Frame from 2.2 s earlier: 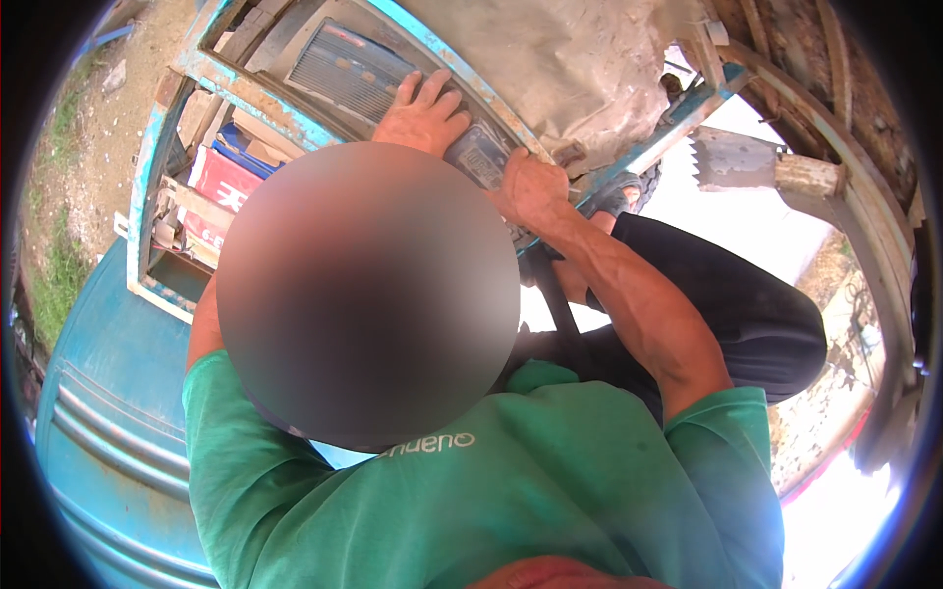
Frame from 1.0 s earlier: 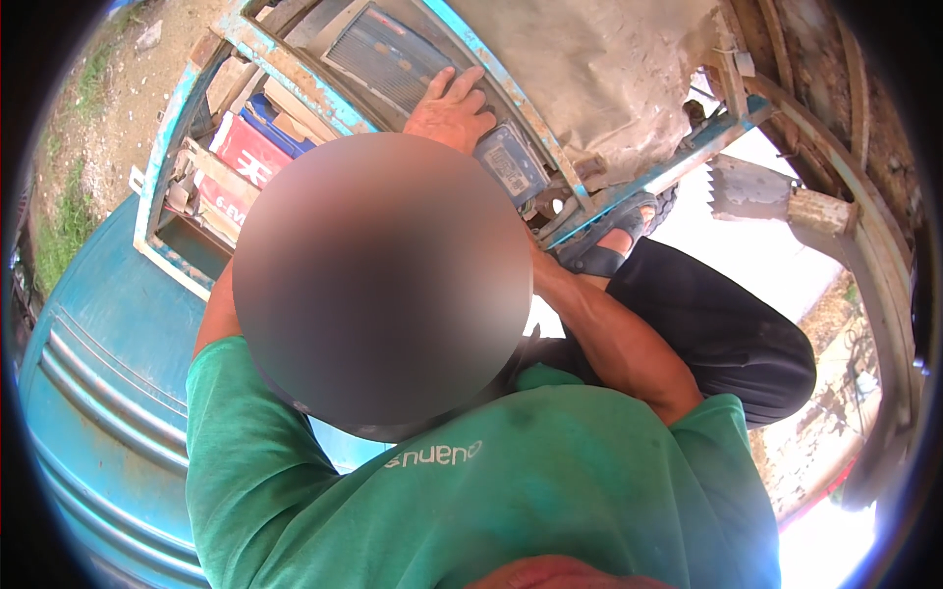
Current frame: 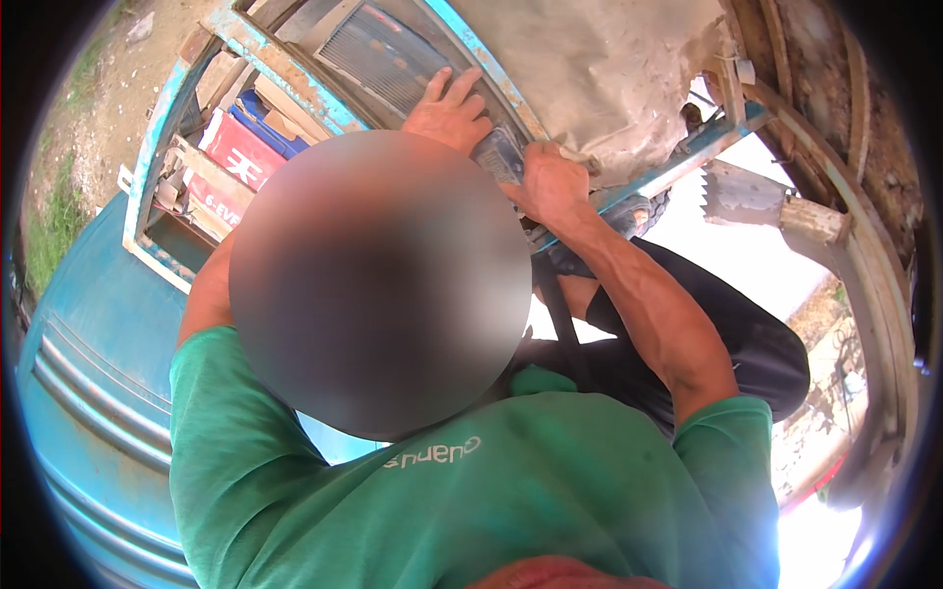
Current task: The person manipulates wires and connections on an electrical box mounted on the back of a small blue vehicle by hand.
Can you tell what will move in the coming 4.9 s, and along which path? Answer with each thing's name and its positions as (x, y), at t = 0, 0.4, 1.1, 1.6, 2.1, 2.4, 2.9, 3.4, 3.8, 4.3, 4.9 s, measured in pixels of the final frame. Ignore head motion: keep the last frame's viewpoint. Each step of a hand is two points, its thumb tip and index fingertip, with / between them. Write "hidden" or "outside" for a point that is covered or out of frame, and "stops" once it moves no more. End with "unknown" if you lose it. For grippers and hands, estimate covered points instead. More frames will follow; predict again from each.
left hand: (475, 149)/(479, 126) (475, 142)/(477, 126) (445, 145)/(454, 111) (451, 198)/(444, 190) (470, 208)/(458, 197) (459, 208)/(448, 197) (462, 215)/(456, 202) (473, 162)/(486, 132) (480, 161)/(490, 128) (483, 162)/(484, 137) (477, 174)/(493, 130)
right hand: (498, 188)/(537, 160) (498, 183)/(534, 158) (496, 189)/(534, 159) (489, 195)/(536, 155) (487, 195)/(534, 157) (486, 195)/(532, 158) (489, 193)/(529, 165) (492, 193)/(528, 169) (502, 183)/(530, 165) (516, 175)/(527, 168) (544, 144)/(548, 134)

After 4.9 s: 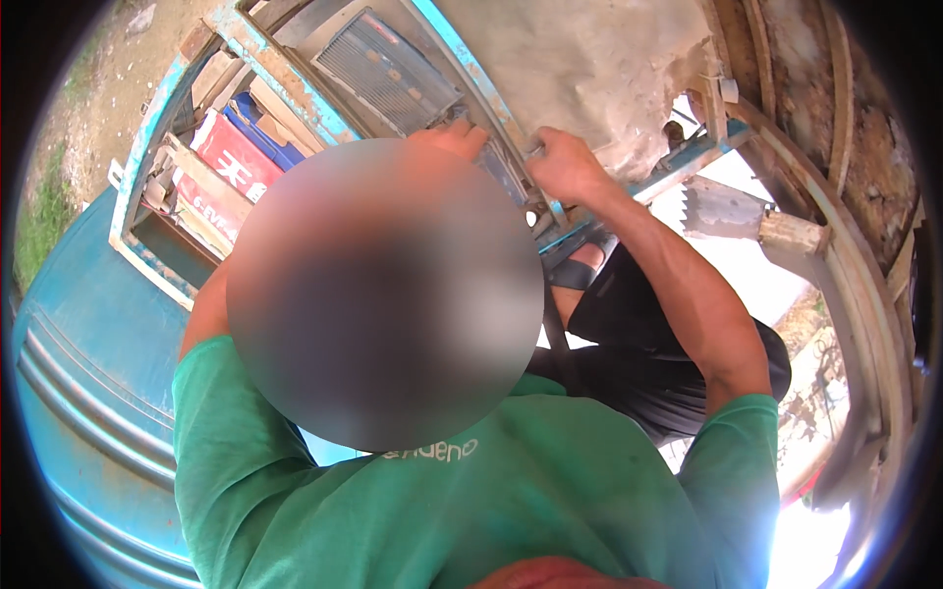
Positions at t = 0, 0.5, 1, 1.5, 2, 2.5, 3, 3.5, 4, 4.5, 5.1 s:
small black electrical box: (502, 172) (493, 181) (488, 182) (487, 182) (498, 191) (507, 187) (529, 169) (521, 167) (510, 170) (515, 167) (508, 171)
wire bundle with yellow connector: (458, 127) (458, 127) (458, 127) (458, 127) (458, 127) (475, 191) (479, 172) (492, 179) (493, 183) stops
left hand: (466, 187)/(484, 144) (466, 182)/(478, 138) (460, 188)/(476, 142) (463, 180)/(467, 148) (475, 175)/(475, 150) (488, 153)/(494, 141) (457, 113)/(459, 103) (482, 145)/(485, 131) (484, 146)/(484, 140) (488, 146)/(482, 142) (493, 152)/(482, 140)
right hand: (533, 159)/(536, 150) (525, 177)/(523, 167) (512, 189)/(516, 165) (504, 167)/(510, 149) (505, 172)/(514, 158) (501, 223)/(517, 155) (537, 195)/(549, 132) (534, 179)/(541, 125) (539, 186)/(531, 144) (540, 180)/(540, 150) (530, 195)/(523, 154)

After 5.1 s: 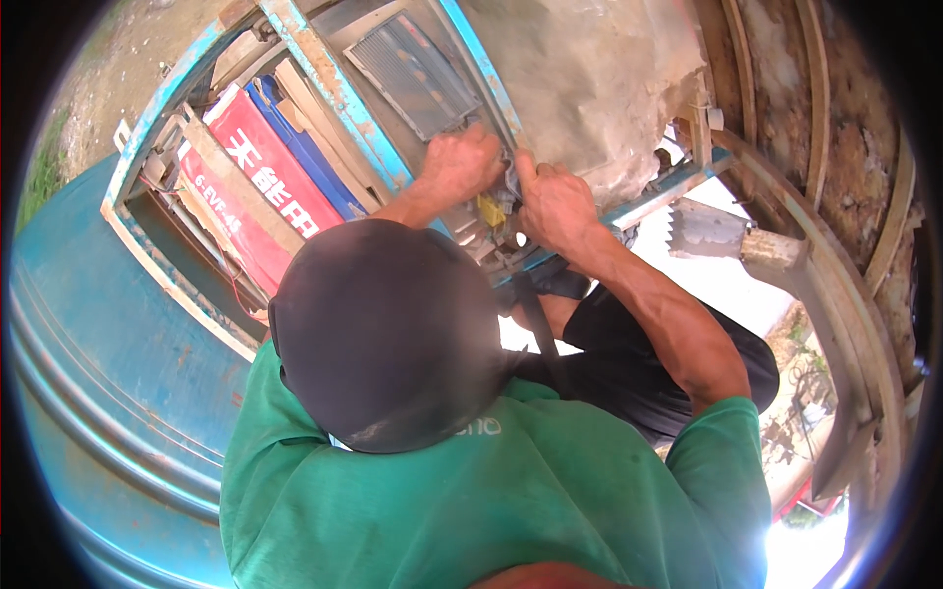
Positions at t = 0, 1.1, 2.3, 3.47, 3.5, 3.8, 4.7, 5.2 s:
small black electrical box: (513, 180) (556, 187) (543, 175) (498, 185) (497, 185) (499, 197) stops
wire bundle with yellow connector: (492, 200) (493, 189) (474, 157) (470, 133) stops
left hand: (497, 163)/(487, 151) (478, 184)/(483, 174) (499, 218)/(510, 181) (491, 181)/(488, 160) (492, 179)/(488, 158) (484, 178)/(482, 159) (494, 179)/(500, 161) (495, 175)/(500, 160)
right hand: (532, 204)/(528, 164) (567, 205)/(581, 164) (537, 192)/(561, 153) (490, 213)/(515, 177) (491, 212)/(515, 177) (513, 157)/(518, 145) (510, 149)/(507, 141) (510, 147)/(508, 141)

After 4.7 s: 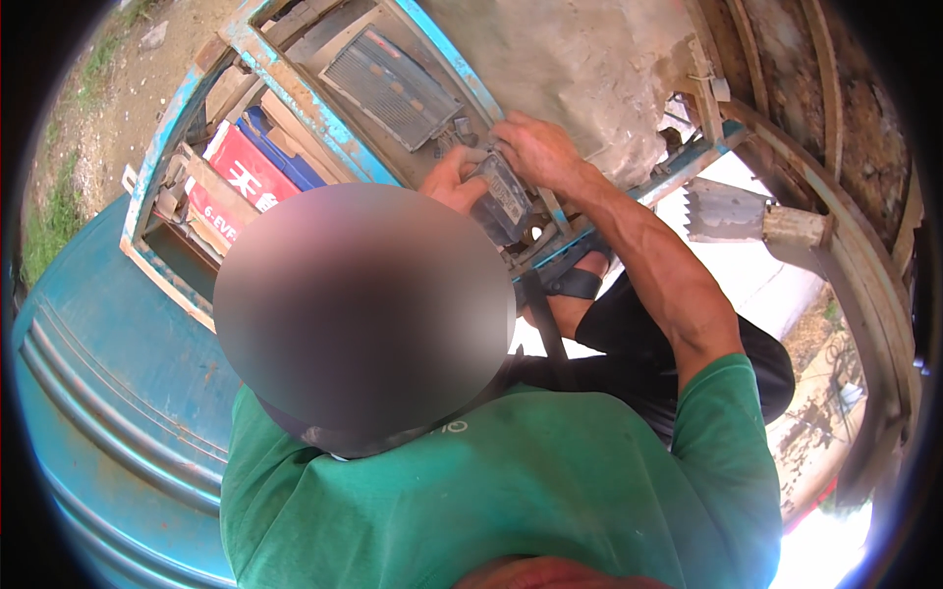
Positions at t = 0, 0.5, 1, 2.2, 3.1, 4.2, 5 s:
left hand: (486, 180)/(491, 161) (487, 176)/(491, 159) (486, 167)/(483, 155) (486, 167)/(482, 145) (484, 176)/(481, 143) (508, 183)/(488, 154) (472, 186)/(477, 181)
right hand: (501, 146)/(498, 138) (500, 145)/(498, 139) (502, 144)/(499, 137) (484, 239)/(503, 232) (484, 236)/(511, 229) (502, 241)/(534, 192) (504, 243)/(531, 189)

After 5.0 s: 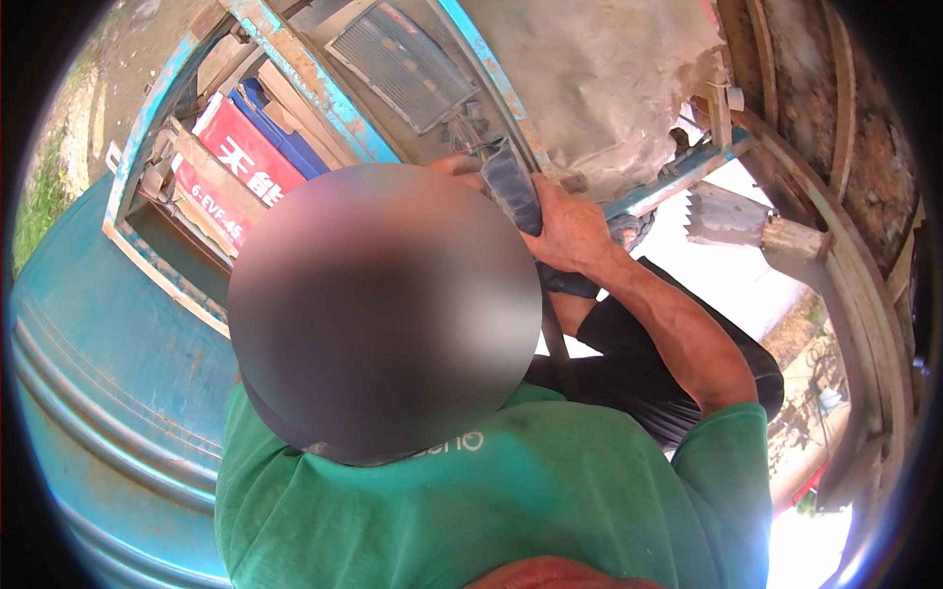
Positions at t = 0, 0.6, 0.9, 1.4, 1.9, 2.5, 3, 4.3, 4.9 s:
small black electrical box: (511, 187) (501, 179) (499, 183) (495, 184) (493, 182) (491, 171) (493, 166) (500, 180) (500, 181)
left hand: (483, 173)/(486, 168) (483, 180)/(467, 160) (472, 175)/(451, 158) (464, 175)/(446, 162) (463, 178)/(448, 164) (463, 179)/(460, 152) (469, 176)/(467, 151) (469, 169)/(461, 146) (463, 196)/(475, 163)
right hand: (513, 235)/(542, 181) (509, 223)/(538, 187) (505, 214)/(537, 183) (499, 197)/(533, 172) (494, 202)/(528, 165) (498, 204)/(531, 168) (496, 198)/(529, 167) (491, 219)/(509, 202) (486, 224)/(522, 202)

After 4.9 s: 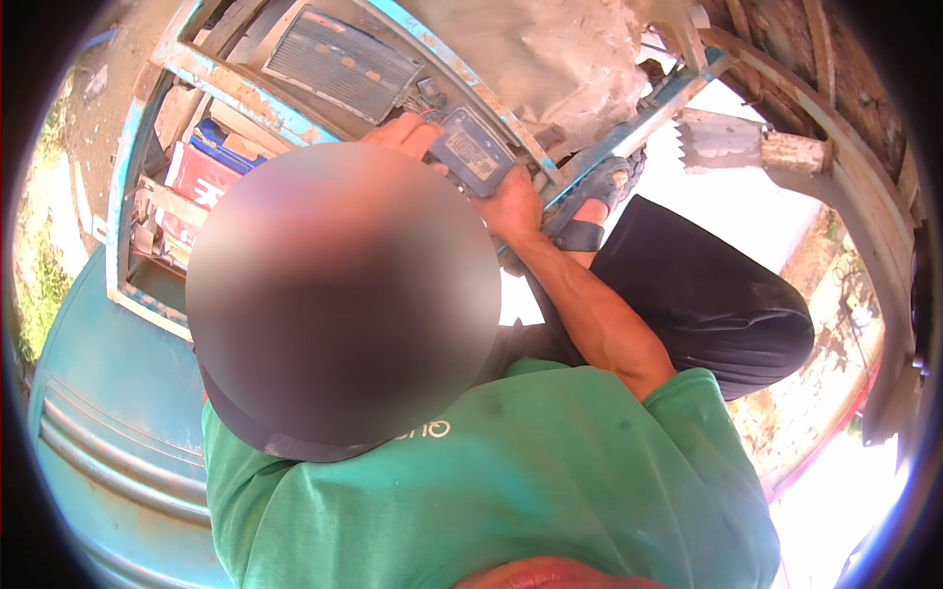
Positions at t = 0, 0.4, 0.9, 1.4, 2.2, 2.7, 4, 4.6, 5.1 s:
small black electrical box: (473, 152) (464, 155) (475, 156) (483, 159) (462, 150) (458, 151) (454, 162) (458, 150) (458, 144)
left hand: (437, 175)/(440, 139) (466, 181)/(514, 148) (469, 180)/(512, 152) (472, 183)/(509, 155) (455, 200)/(456, 209) (465, 188)/(478, 205) (463, 189)/(466, 195) (467, 188)/(472, 176) (458, 194)/(459, 178)
right hand: (472, 198)/(504, 168) (476, 195)/(494, 175) (477, 195)/(494, 178) (472, 189)/(489, 169) (461, 188)/(517, 162) (462, 190)/(513, 162) (465, 195)/(506, 166) (465, 193)/(505, 162) (450, 168)/(507, 161)

